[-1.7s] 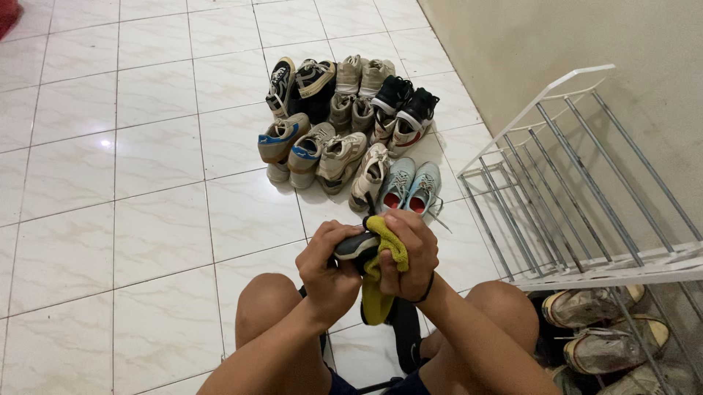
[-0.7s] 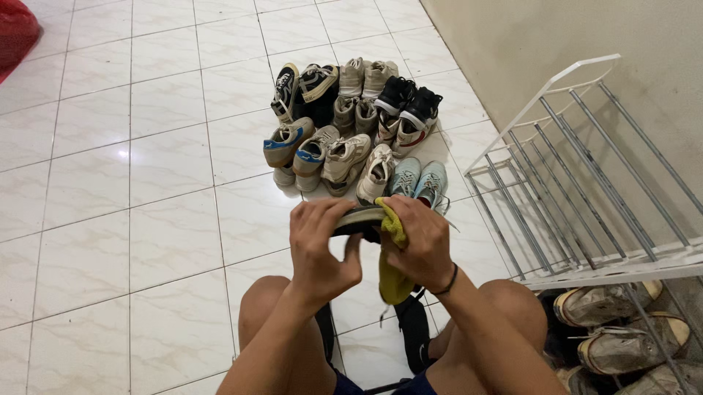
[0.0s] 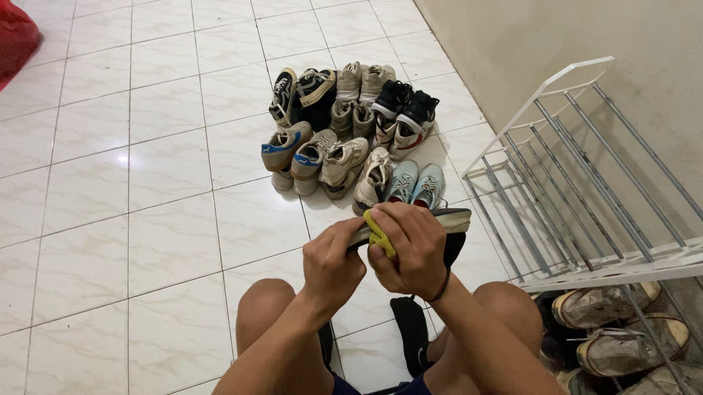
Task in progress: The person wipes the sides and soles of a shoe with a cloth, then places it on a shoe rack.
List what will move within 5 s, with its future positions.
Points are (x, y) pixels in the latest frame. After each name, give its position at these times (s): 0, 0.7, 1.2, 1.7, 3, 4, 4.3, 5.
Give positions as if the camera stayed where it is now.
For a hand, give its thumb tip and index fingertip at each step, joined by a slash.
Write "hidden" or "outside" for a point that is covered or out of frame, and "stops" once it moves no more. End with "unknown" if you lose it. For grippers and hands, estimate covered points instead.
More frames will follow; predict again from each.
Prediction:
black sneaker with off-white midsole: (402, 230) (406, 230) (380, 218) (390, 221) (384, 214) (404, 222) stops
yellow cloth with black trim: (380, 237) (372, 242) (392, 234) (359, 241) (385, 231) (374, 247) stops
left hand: (349, 238)/(361, 218) (354, 239)/(357, 223) (326, 236)/(337, 213) (327, 246)/(335, 221) (325, 242)/(328, 215) (355, 241)/(348, 224) (339, 244)/(345, 222) (340, 239)/(346, 217)
right hand: (371, 242)/(372, 210) (362, 235)/(369, 213) (384, 222)/(393, 201) (349, 244)/(362, 217) (376, 230)/(384, 209) (365, 239)/(366, 223) (366, 243)/(374, 220) (364, 233)/(369, 212)

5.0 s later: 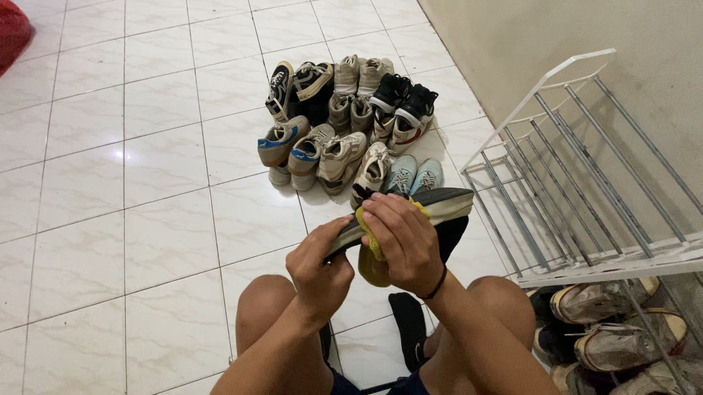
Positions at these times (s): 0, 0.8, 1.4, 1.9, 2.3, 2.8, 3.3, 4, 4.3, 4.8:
black sneaker with off-white midsole: (400, 223) (387, 221) (376, 217) (380, 221) (368, 219) (369, 220) (380, 226) (364, 228) stops
yellow cloth with black trim: (373, 246) (369, 244) (385, 231) (373, 234) (391, 222) (394, 231) (374, 241) (377, 246) (377, 245) (368, 255)
left hand: (338, 239)/(344, 218) (329, 241)/(333, 216) (321, 240)/(326, 216) (317, 240)/(323, 218) (305, 242)/(312, 219) (326, 237)/(330, 214) (353, 231)/(352, 216) (336, 231)/(340, 215) (332, 234)/(337, 217) (337, 239)/(340, 219)
right hand: (362, 234)/(368, 213) (357, 237)/(359, 209) (377, 222)/(381, 204) (355, 241)/(357, 216) (360, 239)/(366, 210) (388, 221)/(382, 205) (368, 240)/(360, 224) (368, 243)/(365, 215) (364, 245)/(362, 220) (356, 253)/(356, 224)

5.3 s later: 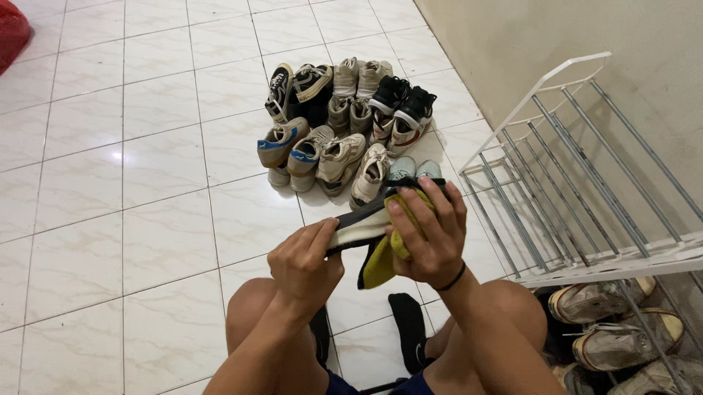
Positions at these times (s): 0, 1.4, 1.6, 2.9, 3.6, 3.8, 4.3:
left hand: (326, 239)/(332, 219) (333, 245)/(336, 222) (332, 246)/(334, 222) (325, 246)/(330, 225) (375, 235)/(372, 206) (370, 240)/(368, 210) (368, 237)/(369, 206)
right hand: (389, 226)/(391, 204) (379, 239)/(373, 214) (394, 224)/(396, 200) (389, 239)/(382, 207) (376, 247)/(371, 221) (371, 256)/(363, 227) (390, 240)/(395, 215)

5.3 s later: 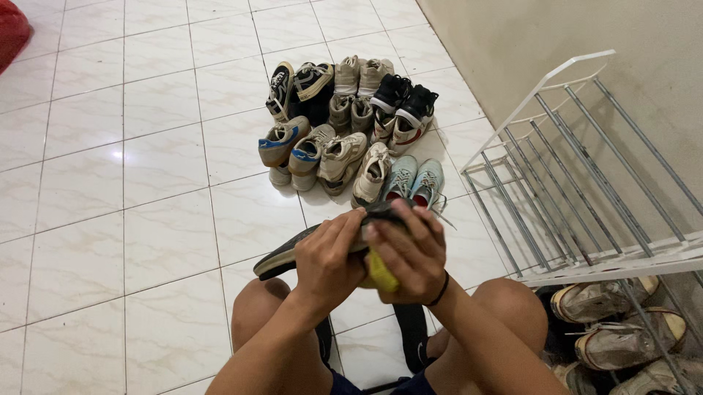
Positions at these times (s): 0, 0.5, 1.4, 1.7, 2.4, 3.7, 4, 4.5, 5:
black sneaker with off-white midsole: (343, 239) (346, 234) (346, 241) (349, 239) (351, 243) (356, 244) (353, 249) (367, 250) (364, 254)
yellow cloth with black trim: (381, 266) (389, 264) (378, 274) (387, 271) (373, 279) (393, 278) (380, 289) (400, 283) (392, 294)
left hand: (365, 240)/(360, 208) (346, 243)/(355, 208) (361, 240)/(365, 211) (356, 248)/(360, 214) (366, 242)/(367, 212) (349, 253)/(349, 215) (362, 257)/(360, 219) (348, 265)/(352, 223) (367, 263)/(358, 229)
right hand: (376, 251)/(378, 223) (391, 241)/(402, 209) (380, 260)/(376, 230) (378, 255)/(377, 233) (366, 267)/(359, 240) (398, 258)/(419, 213) (374, 269)/(375, 243) (402, 275)/(432, 213) (384, 279)/(401, 241)

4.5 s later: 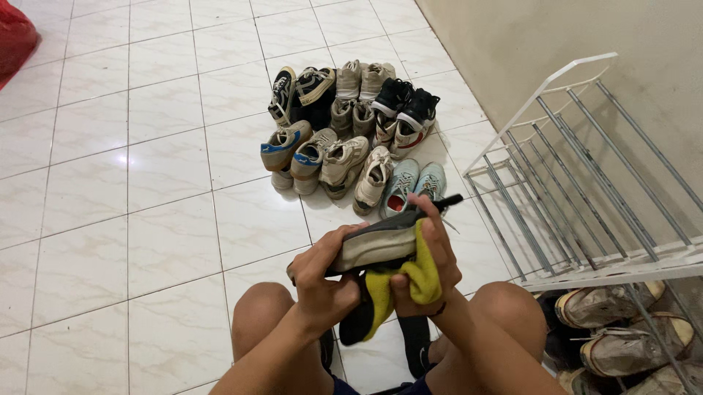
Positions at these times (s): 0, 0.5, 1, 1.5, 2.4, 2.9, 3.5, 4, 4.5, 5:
black sneaker with off-white midsole: (367, 250) (364, 254) (359, 257) (373, 245) (368, 233) (350, 228) (350, 225) (352, 229) (347, 229) (331, 222)
yellow cloth with black trim: (400, 283) (392, 294) (379, 297) (401, 284) (390, 275) (371, 271) (372, 269) (372, 269) (364, 277) (355, 271)
left hand: (349, 265)/(352, 223) (367, 263)/(358, 230) (377, 265)/(367, 226) (360, 256)/(357, 222) (367, 249)/(360, 217) (344, 247)/(339, 219) (369, 243)/(339, 193) (356, 252)/(352, 206) (366, 246)/(345, 204) (343, 230)/(315, 193)
right hand: (402, 275)/(431, 214) (384, 279)/(401, 241) (376, 276)/(376, 240) (406, 280)/(443, 226) (386, 266)/(424, 206) (357, 270)/(402, 216) (363, 251)/(395, 210) (356, 258)/(383, 215) (358, 258)/(384, 214) (354, 260)/(370, 212)

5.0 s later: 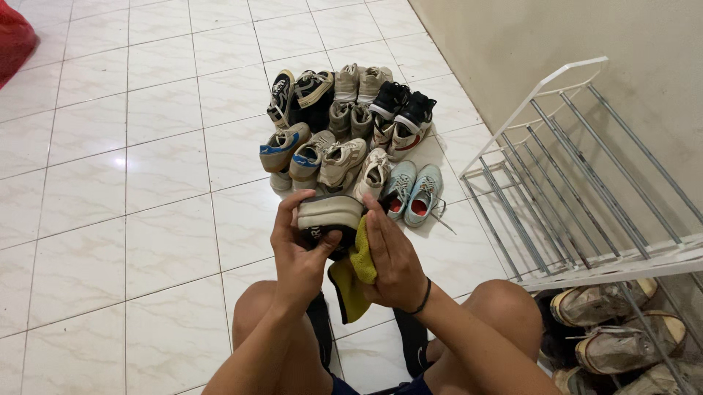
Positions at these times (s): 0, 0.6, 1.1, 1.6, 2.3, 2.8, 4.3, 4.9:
black sneaker with off-white midsole: (331, 222) (336, 220) (334, 220) (320, 221) (315, 221) (330, 223) (360, 226) (358, 226)
yellow cloth with black trim: (355, 270) (357, 267) (359, 273) (351, 269) (350, 269) (357, 275) (367, 260) (373, 255)
left hand: (343, 230)/(315, 193) (353, 234)/(328, 197) (347, 229)/(324, 195) (328, 226)/(301, 195) (319, 225)/(294, 193) (339, 231)/(310, 199) (340, 233)/(334, 200) (325, 237)/(321, 204)
right hand: (354, 259)/(369, 211) (350, 256)/(380, 208) (351, 252)/(374, 203) (348, 256)/(366, 206) (344, 255)/(362, 204) (349, 249)/(369, 202) (370, 240)/(366, 199) (371, 235)/(364, 204)

